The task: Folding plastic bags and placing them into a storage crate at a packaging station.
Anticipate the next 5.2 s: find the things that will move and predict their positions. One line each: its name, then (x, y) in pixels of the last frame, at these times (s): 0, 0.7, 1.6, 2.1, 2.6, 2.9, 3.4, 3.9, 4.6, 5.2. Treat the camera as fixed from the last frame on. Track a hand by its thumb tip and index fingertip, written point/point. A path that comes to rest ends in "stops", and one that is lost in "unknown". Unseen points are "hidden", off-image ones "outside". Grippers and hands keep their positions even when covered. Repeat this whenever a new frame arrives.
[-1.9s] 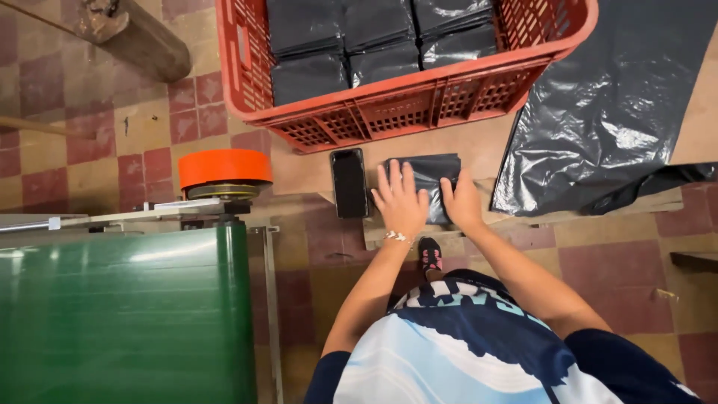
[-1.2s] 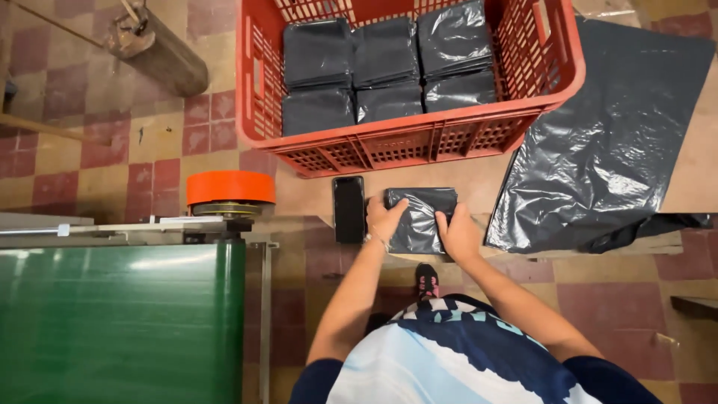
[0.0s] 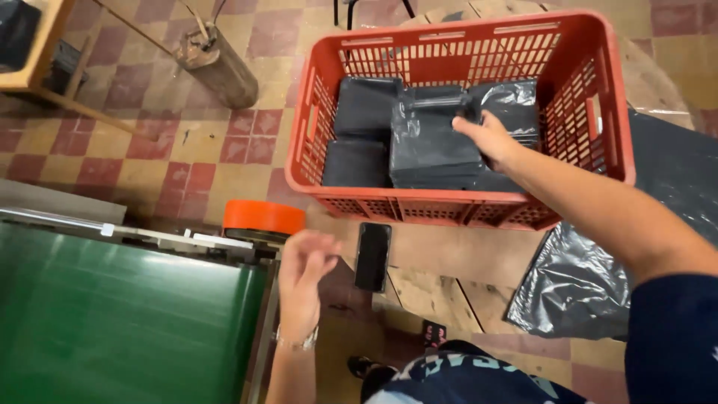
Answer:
stack of folded black plastic bags: (435, 140) (432, 166) hidden hidden hidden hidden hidden hidden hidden hidden
black plastic bag: hidden hidden outside outside outside outside (139, 377) (126, 384) (150, 372) (136, 378)
left hand: (319, 251)/(320, 239) (293, 336)/(295, 328) outside unknown
right hand: (452, 122)/(463, 117) (447, 156)/(467, 151) (311, 215)/(301, 202) outside (214, 390)/(208, 371) (208, 342)/(215, 309) (231, 281)/(239, 261) (207, 301)/(195, 291) (111, 326)/(116, 315) (128, 325)/(128, 314)

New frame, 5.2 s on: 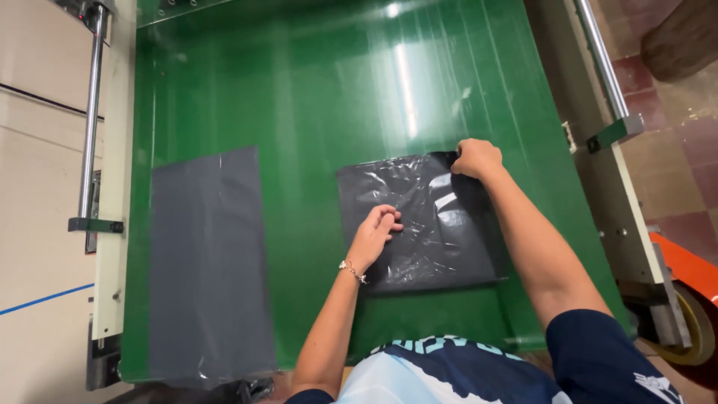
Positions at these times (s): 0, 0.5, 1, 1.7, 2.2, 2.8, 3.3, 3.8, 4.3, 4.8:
black plastic bag: (420, 222) (420, 254) (424, 261) (426, 256) (443, 259) (438, 264) stops
black plastic bag: (210, 267) (210, 267) (210, 267) (210, 267) (210, 267) (210, 267) (207, 271) (213, 226) (245, 213) (241, 211)
left hand: (389, 215)/(395, 211) (329, 235)/(361, 233) (420, 256)/(411, 231) (392, 296)/(392, 289) (414, 251)/(400, 257) (244, 355)/(243, 360) (155, 389)/(166, 390) (102, 252)/(102, 245) (171, 204)/(155, 189) (182, 211)/(177, 201)
right hand: (454, 170)/(462, 159) (494, 266)/(489, 263) (406, 264)/(404, 233) (402, 313)/(395, 280) (465, 273)/(457, 270) (350, 360)/(330, 349) (253, 387)/(223, 377) (228, 226)/(232, 218) (240, 171)/(259, 153) (241, 166)/(252, 151)

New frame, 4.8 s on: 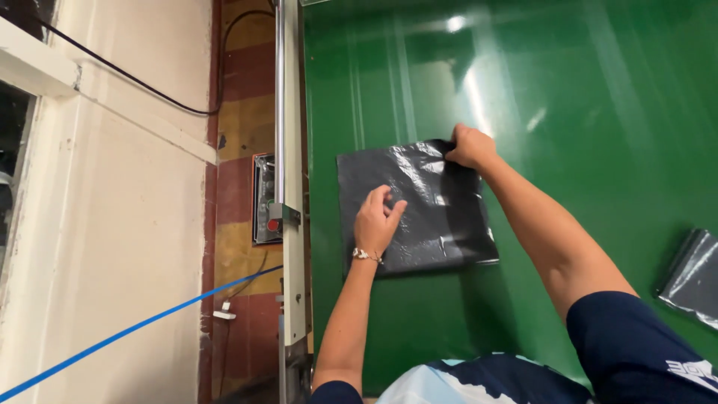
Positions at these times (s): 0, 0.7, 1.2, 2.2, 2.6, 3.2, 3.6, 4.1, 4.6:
black plastic bag: (696, 278) (696, 278) (696, 278) (696, 278) (696, 278) (686, 277) (673, 270) outside outside
black plastic bag: (416, 208) (409, 238) (420, 240) (448, 248) (589, 269) (662, 267) (648, 260) (716, 299) outside
left hand: (404, 202)/(390, 190) (363, 254)/(334, 232) (385, 287)/(378, 292) (446, 252)/(440, 244) (628, 297)/(616, 282) (695, 260)/(671, 257) (683, 256)/(666, 237) outside outside
right hand: (446, 156)/(456, 141) (471, 260)/(468, 255) (454, 285)/(437, 260) (482, 265)/(468, 264) (672, 307)/(709, 292) outside outside outside outside

